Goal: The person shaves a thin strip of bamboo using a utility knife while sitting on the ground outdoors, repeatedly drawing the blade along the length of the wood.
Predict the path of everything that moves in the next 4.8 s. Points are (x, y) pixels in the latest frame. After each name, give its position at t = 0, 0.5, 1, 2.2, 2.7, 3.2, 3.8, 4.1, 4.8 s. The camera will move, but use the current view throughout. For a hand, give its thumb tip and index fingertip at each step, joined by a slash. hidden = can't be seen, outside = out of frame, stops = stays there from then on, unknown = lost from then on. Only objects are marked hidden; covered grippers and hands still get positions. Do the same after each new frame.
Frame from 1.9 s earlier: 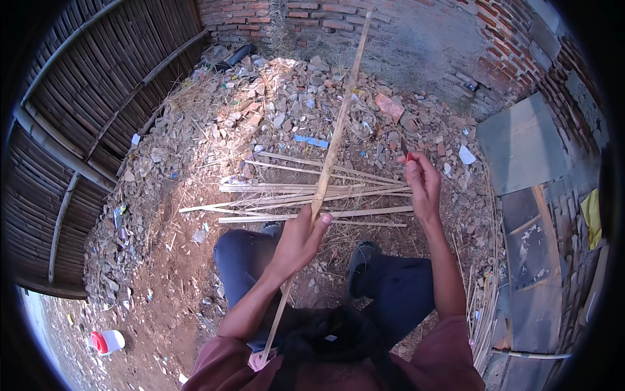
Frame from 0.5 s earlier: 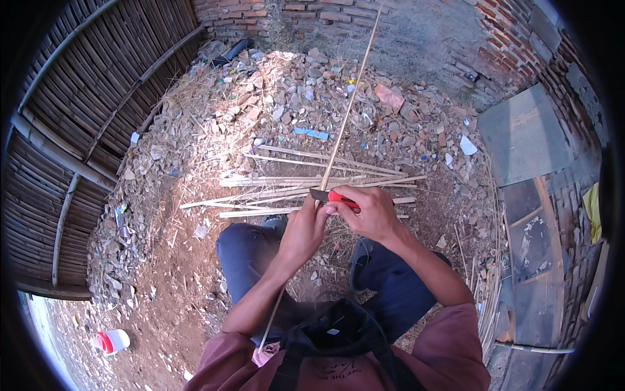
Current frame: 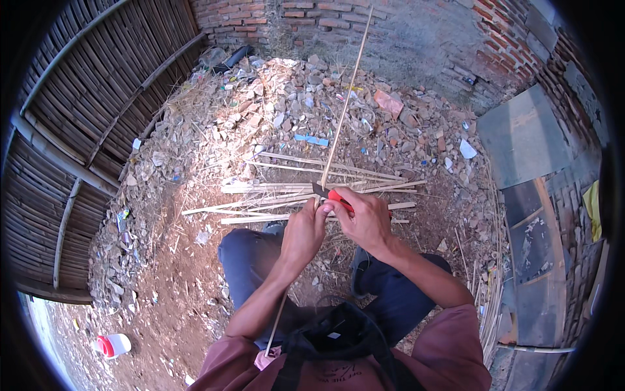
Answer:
long thin bamboo strip: (324, 179) (322, 178) (320, 178) (333, 182) (328, 180) (326, 181) (349, 186) (354, 189) (334, 180)
red utility knife: (338, 198) (338, 195) (336, 193) (348, 203) (341, 207) (341, 203) (392, 144) (381, 160) (346, 196)
left hand: (325, 204)/(319, 206) (327, 205)/(319, 203) (324, 202)/(314, 209) (327, 215)/(324, 221) (329, 217)/(315, 215) (327, 216)/(312, 217) (341, 225)/(327, 223) (340, 230)/(328, 230) (330, 215)/(333, 211)
right hand: (331, 204)/(334, 195) (330, 201)/(332, 190) (329, 198)/(331, 188) (341, 210)/(346, 203) (334, 214)/(337, 206) (333, 211)/(338, 204) (385, 147)/(386, 146) (373, 163)/(365, 161) (339, 204)/(340, 190)

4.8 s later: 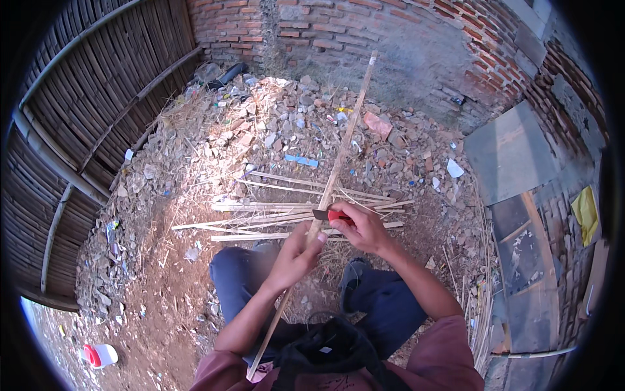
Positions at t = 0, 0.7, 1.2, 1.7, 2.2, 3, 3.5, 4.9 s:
long thin bamboo strip: (325, 200) (334, 201) (336, 211) (330, 209) (346, 216) (324, 200) (320, 204) (316, 203)
red utility knife: (337, 216) (344, 210) (396, 170) (376, 189) (383, 185) (340, 219) (326, 230) (322, 226)
left hand: (322, 234)/(324, 230) (325, 242)/(327, 247) (329, 249)/(327, 251) (324, 243)/(323, 245) (329, 263)/(325, 254) (322, 242)/(316, 244) (323, 244)/(322, 240) (318, 233)/(315, 235)
right hand: (331, 224)/(331, 210) (335, 218)/(341, 207) (390, 170)/(389, 170) (370, 201)/(374, 190) (363, 182)/(354, 177) (333, 223)/(336, 212) (324, 237)/(321, 223) (320, 232)/(319, 219)

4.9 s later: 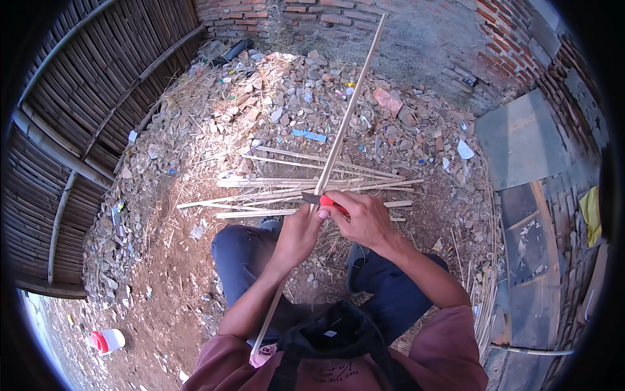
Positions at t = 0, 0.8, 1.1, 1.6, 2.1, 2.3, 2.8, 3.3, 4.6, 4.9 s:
long thin bamboo strip: (323, 179) (325, 177) (324, 177) (325, 180) (325, 178) (328, 183) (335, 189) (349, 189) (337, 183) (330, 179)
red utility knife: (330, 203) (335, 198) (336, 195) (339, 197) (342, 189) (353, 173) (404, 147) (380, 166) (353, 189) (340, 196)
left hand: (326, 210)/(322, 213) (326, 206)/(316, 219) (326, 204)/(317, 220) (328, 205)/(316, 224) (329, 204)/(314, 226) (331, 211)/(318, 230) (319, 213)/(321, 235) (328, 211)/(336, 235) (335, 223)/(334, 219) (325, 211)/(329, 223)
right hand: (328, 209)/(327, 196) (331, 204)/(331, 195) (331, 201)/(333, 190) (335, 202)/(334, 193) (338, 194)/(337, 183) (352, 175)/(353, 166) (395, 146)/(389, 144) (364, 165)/(354, 161) (333, 196)/(339, 192) (336, 202)/(335, 188)

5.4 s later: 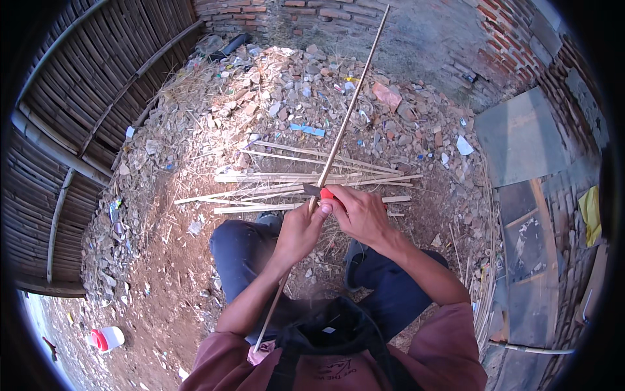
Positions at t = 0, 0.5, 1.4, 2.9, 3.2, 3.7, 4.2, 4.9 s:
long thin bamboo strip: (326, 171) (325, 175) (326, 167) (325, 173) (325, 172) (325, 173) (332, 183) (326, 166)
red utility knife: (329, 195) (332, 196) (339, 181) (331, 193) (331, 190) (334, 189) (393, 135) (343, 186)
right hand: (329, 201)/(328, 191) (330, 202)/(328, 192) (336, 187)/(338, 180) (330, 198)/(332, 192) (331, 197)/(333, 190) (332, 193)/(332, 185) (382, 144)/(381, 142) (339, 192)/(343, 185)

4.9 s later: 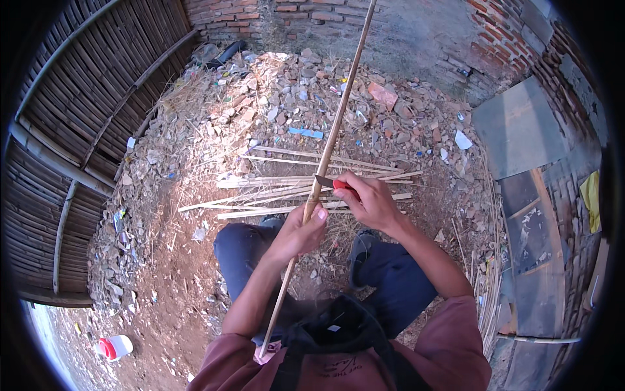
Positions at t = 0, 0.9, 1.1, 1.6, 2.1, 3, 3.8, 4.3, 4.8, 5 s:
long thin bamboo strip: (323, 166) (322, 176) (322, 177) (319, 186) (318, 191) (314, 190) (312, 181) (313, 176) (311, 173) (310, 182)
red utility knife: (341, 185) (342, 187) (347, 188) (333, 191) (341, 161) (328, 188) (345, 168) (329, 192) (329, 186) (333, 180)
left hand: (324, 206)/(321, 221) (323, 204)/(312, 209) (322, 203)/(314, 209) (322, 200)/(323, 210) (332, 212)/(322, 216) (325, 207)/(320, 215) (314, 200)/(310, 210) (324, 201)/(318, 209) (318, 196)/(310, 208) (318, 197)/(311, 209)
right hand: (337, 191)/(341, 184) (340, 196)/(335, 187) (342, 193)/(338, 186) (330, 193)/(334, 186) (341, 164)/(344, 161) (331, 185)/(332, 182) (343, 172)/(348, 167) (323, 198)/(325, 189) (323, 192)/(324, 184) (324, 186)/(326, 177)

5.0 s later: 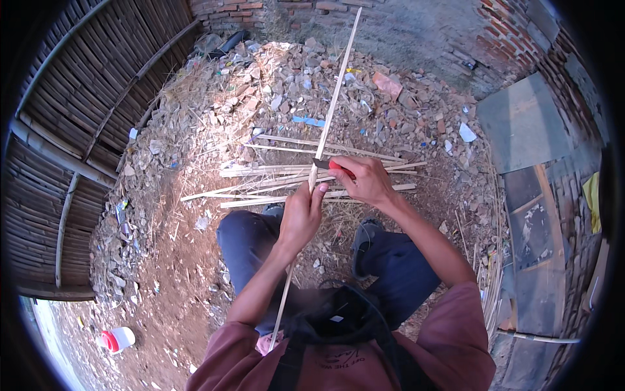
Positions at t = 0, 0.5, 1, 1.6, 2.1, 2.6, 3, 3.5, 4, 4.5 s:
long thin bamboo strip: (314, 169) (327, 180) (318, 168) (324, 168) (322, 162) (325, 168) (330, 168) (336, 172) (323, 166) (323, 166)
red utility knife: (338, 167) (364, 126) (378, 139) (334, 187) (332, 184) (357, 144) (376, 145) (357, 165) (333, 190) (333, 193)
left hand: (323, 184)/(315, 196) (330, 200)/(318, 210) (315, 196)/(307, 203) (329, 195)/(322, 192) (326, 191)/(315, 190) (326, 205)/(311, 209) (331, 202)/(317, 209) (332, 203)/(326, 210) (331, 201)/(324, 193) (329, 202)/(323, 196)
right hand: (329, 173)/(331, 164) (356, 132)/(357, 127) (377, 141)/(373, 138) (329, 195)/(332, 186) (328, 190)/(332, 183) (350, 153)/(353, 148) (366, 149)/(364, 144) (341, 171)/(342, 166) (333, 198)/(329, 187) (330, 201)/(325, 189)

